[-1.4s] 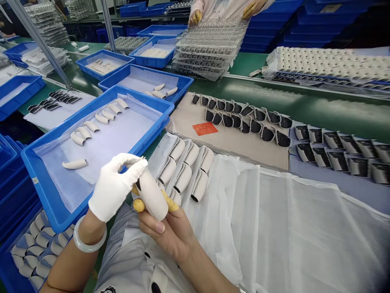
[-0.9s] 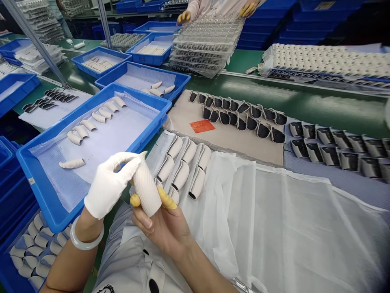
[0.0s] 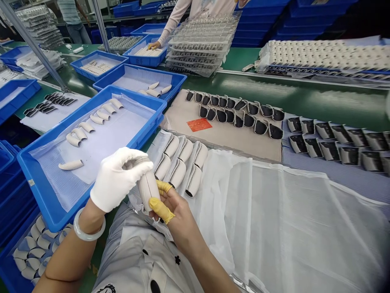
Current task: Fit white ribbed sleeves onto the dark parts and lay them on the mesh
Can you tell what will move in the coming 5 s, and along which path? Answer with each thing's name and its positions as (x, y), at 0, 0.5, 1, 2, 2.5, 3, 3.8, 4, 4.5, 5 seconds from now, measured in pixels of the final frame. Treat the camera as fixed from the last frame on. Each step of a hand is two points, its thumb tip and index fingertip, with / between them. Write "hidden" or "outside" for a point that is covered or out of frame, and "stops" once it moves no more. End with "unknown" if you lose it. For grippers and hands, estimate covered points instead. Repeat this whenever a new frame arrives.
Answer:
white ribbed sleeve assembly: (148, 187) (169, 188) (195, 201) (189, 215) (186, 207) stops
white ribbed curved shell: (73, 140) (73, 140) (73, 140) (73, 140) (73, 140) (73, 140) (73, 140) (73, 140) (71, 150) (51, 153)
left hand: (148, 162)/(145, 158) (164, 161)/(155, 169) (191, 177)/(188, 180) (190, 198)/(188, 197) (196, 197)/(193, 198) (207, 240)/(201, 233) (67, 141)/(66, 144) (76, 139)/(73, 141) (74, 140)/(72, 147) (55, 143)/(58, 148)
right hand: (151, 194)/(147, 186) (193, 190)/(183, 200) (189, 214)/(200, 223) (190, 228)/(181, 228) (215, 195)/(208, 192) (219, 168)/(214, 167) (107, 153)/(105, 152) (84, 163)/(85, 160) (87, 170)/(88, 166) (87, 133)/(89, 128)

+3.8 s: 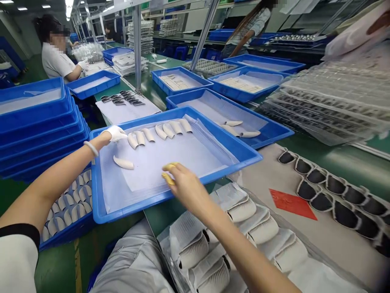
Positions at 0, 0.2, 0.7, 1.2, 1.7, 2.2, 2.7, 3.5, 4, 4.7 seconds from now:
white ribbed curved shell: (132, 141) (132, 141) (128, 147) (121, 148) (124, 162) (154, 214) (196, 255) (230, 285) outside (236, 282)
white ribbed curved shell: (140, 138) (140, 138) (140, 138) (140, 138) (147, 154) (162, 217) (193, 252) (214, 275) outside (227, 257)
left hand: (128, 138)/(125, 139) (133, 138)/(129, 137) (133, 139)/(127, 144) (125, 139)/(123, 143) (122, 149)/(122, 156) (157, 204)/(154, 188) (195, 216)/(192, 214) (219, 223)/(215, 221) (244, 261)/(243, 257) (220, 213)/(212, 224)
right hand: (166, 175)/(163, 172) (135, 167)/(136, 165) (133, 175)/(134, 171) (146, 138)/(149, 134) (146, 159)/(142, 160) (154, 238)/(153, 211) (186, 268)/(182, 238) outside/(196, 258) (255, 279)/outside (238, 283)/outside

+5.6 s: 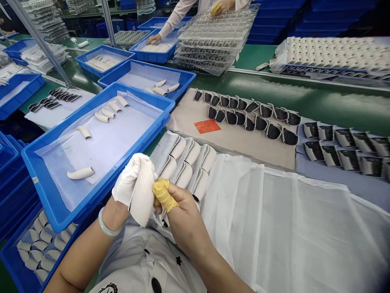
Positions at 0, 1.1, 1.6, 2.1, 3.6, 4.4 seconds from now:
white ribbed curved shell: (142, 194) (147, 183) (146, 185) (146, 187) (151, 190) (165, 189)
white ribbed curved shell: (152, 187) (155, 176) (154, 178) (155, 178) hidden hidden
left hand: (139, 158)/(146, 165) (129, 152)/(142, 156) (128, 157)/(136, 162) (132, 156)/(137, 166) (154, 166)/(147, 162) (160, 179)/(162, 176)
right hand: (152, 181)/(158, 208) (160, 191)/(143, 194) (160, 190)/(140, 198) (163, 189)/(142, 201) (154, 189)/(142, 193) (179, 201)/(157, 195)

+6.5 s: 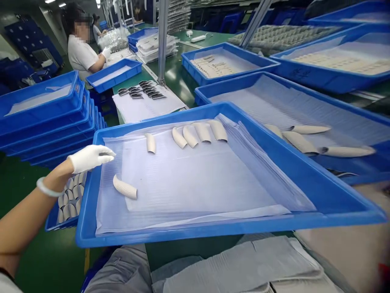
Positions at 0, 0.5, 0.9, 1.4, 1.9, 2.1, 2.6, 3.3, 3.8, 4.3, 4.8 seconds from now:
white ribbed curved shell: (125, 188) (125, 188) (125, 203) outside outside outside outside outside outside outside hidden
left hand: (115, 158)/(115, 157) (130, 174)/(119, 170) (128, 185)/(123, 175) (130, 253)/(142, 232) outside/(192, 286) outside outside/(211, 274) outside outside outside outside

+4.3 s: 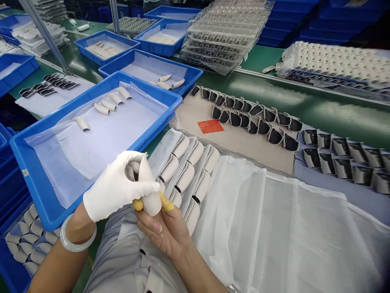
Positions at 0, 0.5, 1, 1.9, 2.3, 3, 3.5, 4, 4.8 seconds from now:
white ribbed curved shell: (152, 187) (154, 193) (156, 193) (158, 189) (156, 186) (154, 187) (154, 198) (154, 190) (161, 192)
white ribbed curved shell: (149, 189) (151, 194) (152, 194) (152, 189) (151, 187) (145, 189) (152, 200) (150, 190) (154, 193)
left hand: (156, 177)/(145, 157) (148, 160)/(145, 162) (155, 172)/(146, 163) (143, 170)/(147, 163) (141, 166)/(148, 162) (144, 160)/(144, 164) (153, 166)/(146, 164) (149, 164)/(146, 164) (158, 164)/(152, 167)
right hand: (155, 188)/(141, 199) (156, 194)/(137, 194) (150, 191)/(144, 199) (169, 196)/(147, 202) (168, 196)/(148, 198) (155, 201)/(144, 189) (156, 201)/(137, 201) (162, 194)/(140, 200) (155, 203)/(153, 187)

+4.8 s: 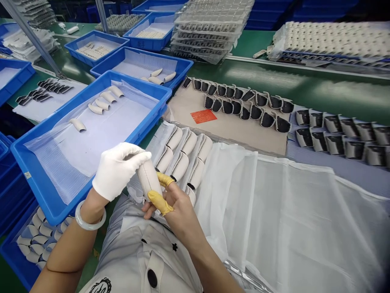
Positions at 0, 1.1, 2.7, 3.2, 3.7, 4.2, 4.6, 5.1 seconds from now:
white ribbed curved shell: (153, 179) (213, 174) (227, 152) (223, 152) (219, 152) (215, 152) stops
white ribbed curved shell: (147, 181) (207, 175) (225, 152) (221, 152) (217, 152) (213, 152) stops
white ribbed curved shell: (77, 125) (77, 125) (77, 125) (81, 127) (70, 130) (73, 145) (80, 164) (91, 183)
white ribbed curved shell: (95, 108) (95, 108) (95, 108) (95, 108) (94, 109) (76, 129) (83, 155) (93, 173)
left hand: (147, 154)/(143, 157) (209, 153)/(201, 154) (155, 120)/(155, 121) (86, 124)/(85, 123) (68, 128)/(73, 129) (64, 141)/(69, 144) (86, 159)/(82, 156) (98, 169)/(92, 166)
right hand: (147, 189)/(147, 177) (221, 190)/(226, 193) (226, 172)/(220, 170) (127, 119)/(125, 117) (94, 113)/(97, 109) (84, 139)/(85, 138) (83, 167)/(91, 160) (85, 194)/(96, 174)

